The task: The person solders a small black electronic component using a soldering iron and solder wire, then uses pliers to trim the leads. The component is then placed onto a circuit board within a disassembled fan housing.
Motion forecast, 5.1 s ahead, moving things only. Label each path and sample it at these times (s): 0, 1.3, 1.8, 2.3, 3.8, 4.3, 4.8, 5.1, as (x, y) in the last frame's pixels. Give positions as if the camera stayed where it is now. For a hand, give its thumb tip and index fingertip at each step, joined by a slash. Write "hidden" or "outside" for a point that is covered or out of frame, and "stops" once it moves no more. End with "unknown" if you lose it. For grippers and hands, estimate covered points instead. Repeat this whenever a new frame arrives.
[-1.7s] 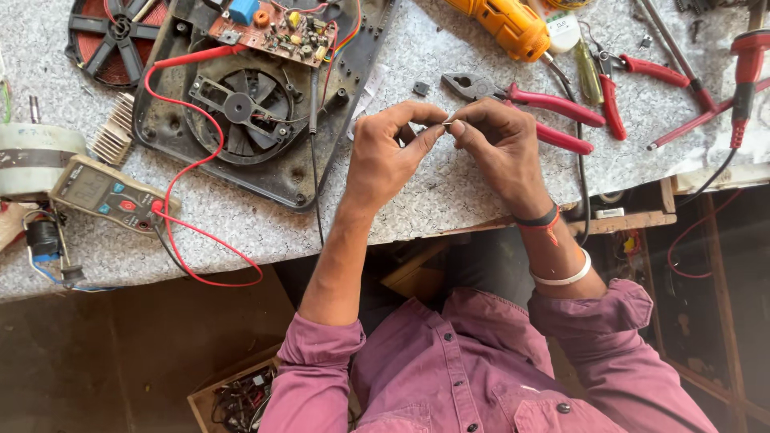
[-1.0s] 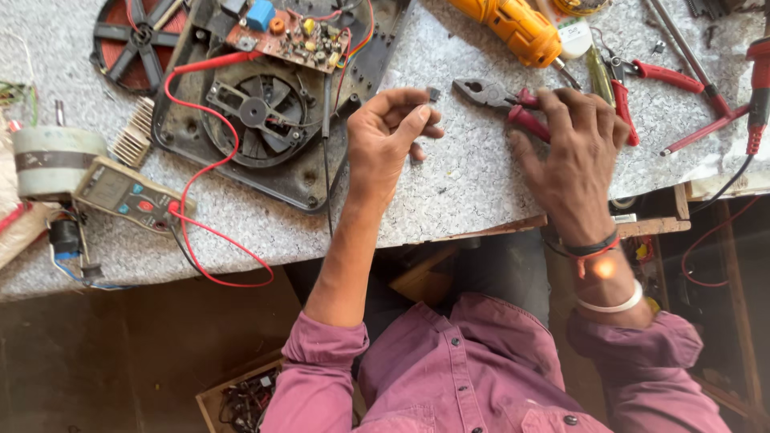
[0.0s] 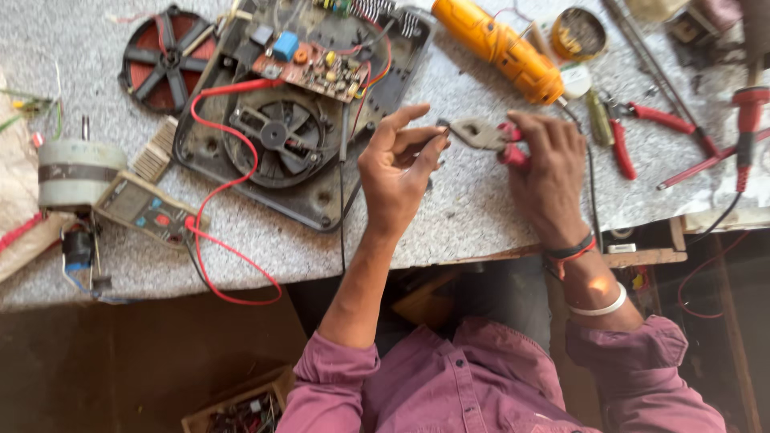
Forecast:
red-handled combination pliers: (499, 138) (500, 157) (504, 157) (533, 151) (537, 143) stops
short thin wire lead: (445, 132) (450, 154) (448, 151) (434, 139) hidden hidden hidden hidden
left hand: (442, 140)/(425, 107) (449, 158)/(428, 138) (445, 159)/(425, 140) (432, 148)/(409, 108) (458, 169)/(444, 122) (454, 163)/(445, 126) (449, 158)/(442, 128) (428, 141)/(424, 123)
right hand: (511, 149)/(514, 113) (499, 161)/(511, 134) (504, 158)/(515, 136) (524, 170)/(575, 125) unknown

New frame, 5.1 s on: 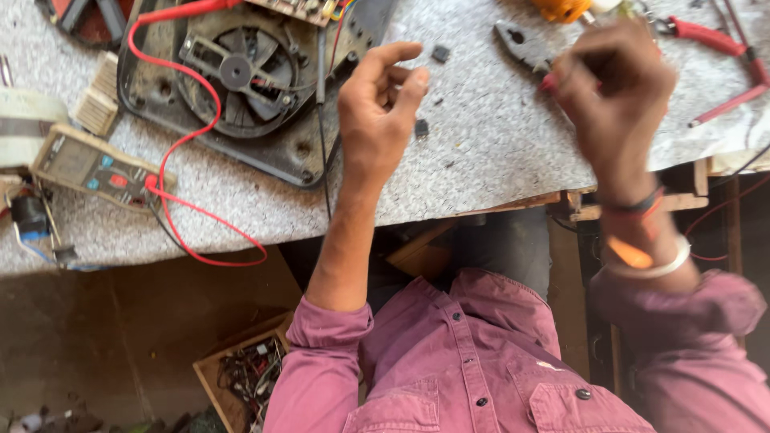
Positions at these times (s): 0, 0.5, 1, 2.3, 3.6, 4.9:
small black transistor: (421, 129) (421, 129) (424, 131) (427, 154) stops
small white solder wire spool: (369, 98) (369, 98) (369, 98) (381, 102) (380, 146) hidden
left hand: (424, 73)/(419, 49) (429, 170)/(420, 158) (413, 134)/(428, 112) (378, 133)/(396, 95) (403, 146)/(383, 127) (416, 141)/(410, 131)
right hand: (561, 59)/(569, 61) (469, 143)/(474, 136) (457, 151)/(458, 144) (663, 145)/(661, 134) (734, 75)/(739, 68) (600, 142)/(592, 140)

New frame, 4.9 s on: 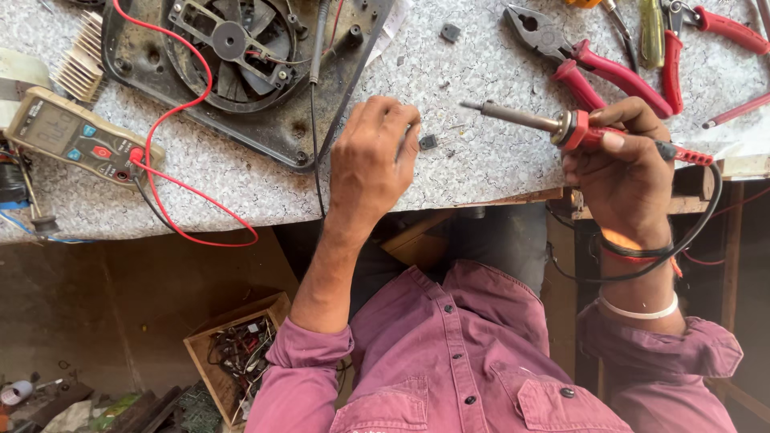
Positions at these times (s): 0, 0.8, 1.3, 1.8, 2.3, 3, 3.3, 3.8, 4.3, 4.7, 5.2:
red soldering iron: (575, 130) (560, 144) (553, 149) (552, 149) (553, 148) (579, 145) (561, 143) (556, 145) (555, 144) (555, 143) (564, 144)
small white solder wire spool: hidden (387, 143) (397, 153) (397, 154) (400, 154) hidden hidden hidden hidden (391, 92) (391, 92)
left hand: (417, 126)/(412, 116) (416, 131)/(409, 123) (417, 140)/(413, 132) (416, 139)/(414, 132) (418, 139)/(414, 132) (437, 153)/(425, 134) (434, 152)/(436, 131) stops
right hand: (611, 139)/(604, 136) (585, 172)/(594, 159) (576, 175)/(591, 175) (573, 175)/(589, 175) (577, 173)/(592, 170) (616, 144)/(605, 135) (608, 133)/(585, 139) (597, 129)/(580, 142) (597, 126)/(580, 142) (597, 129)/(581, 144) (607, 130)/(586, 141)

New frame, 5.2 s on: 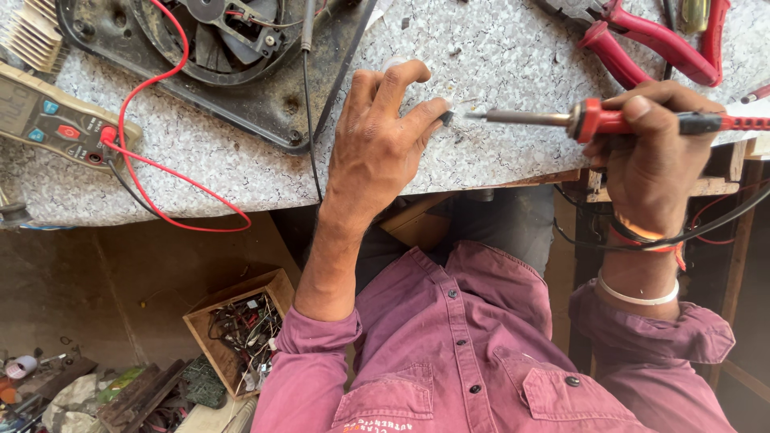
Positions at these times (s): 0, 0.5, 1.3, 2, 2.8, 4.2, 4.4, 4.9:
red soldering iron: (587, 121) (622, 110) (645, 108) (639, 114) (644, 81) (625, 80) (607, 82) (591, 89)
left hand: (441, 128)/(445, 108) (449, 124)/(442, 94) (458, 127)/(452, 96) stops
right hand: (639, 105)/(613, 117) (680, 107)/(654, 116) (702, 109)/(673, 117) (697, 116)/(671, 126) (709, 118)/(672, 103) (695, 77)/(665, 94) (662, 75)/(647, 84) (635, 75)/(623, 78)

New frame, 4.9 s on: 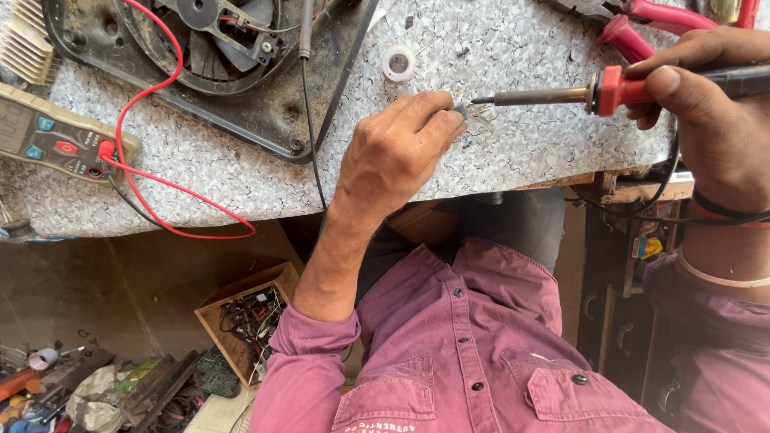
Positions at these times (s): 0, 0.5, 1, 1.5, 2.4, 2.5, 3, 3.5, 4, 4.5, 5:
red soldering iron: (608, 91) (605, 92) (604, 91) (609, 89) (608, 92) (607, 92) (603, 95) (598, 97) (677, 73) (677, 75) (647, 91)
right hand: (657, 78)/(642, 80) (653, 73)/(640, 81) (655, 77)/(638, 82) (659, 77)/(645, 83) (660, 76)/(644, 84) (658, 76)/(643, 84) (645, 79)/(638, 82) (633, 93)/(632, 80) (741, 76)/(711, 82) (742, 76)/(710, 86) (712, 90)/(689, 93)

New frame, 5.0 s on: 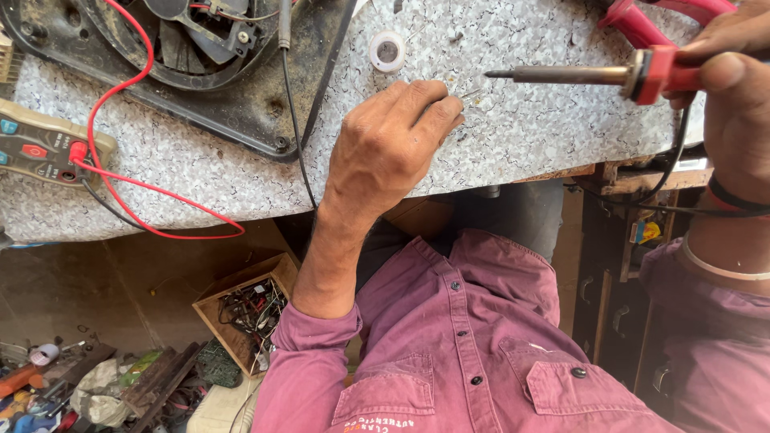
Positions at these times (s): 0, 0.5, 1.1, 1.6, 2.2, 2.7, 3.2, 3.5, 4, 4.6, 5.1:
red soldering iron: (653, 76) (650, 61) (641, 70) (618, 85) (613, 87) (619, 86) (628, 84) (623, 90) (625, 89) (618, 88) (613, 87)
small black transistor: (452, 106) (453, 108) (453, 100) (454, 102) (453, 106) (460, 130) (456, 117) stops
left hand: (461, 123)/(454, 100) (459, 125)/(451, 113) (454, 119)/(449, 107) (442, 119)/(451, 103) (446, 120)/(451, 108) (462, 127)/(453, 112) (463, 135)/(442, 110) (466, 126)/(449, 113) (466, 125)/(446, 119) stops
right hand: (724, 74)/(698, 77) (726, 62)/(695, 64) (707, 72)/(683, 71) (660, 87)/(655, 76) (660, 83)/(644, 75) (664, 86)/(650, 79) (683, 89)/(666, 80) (678, 90)/(662, 77) (668, 106)/(651, 83) (664, 100)/(651, 79) (655, 92)/(648, 72)

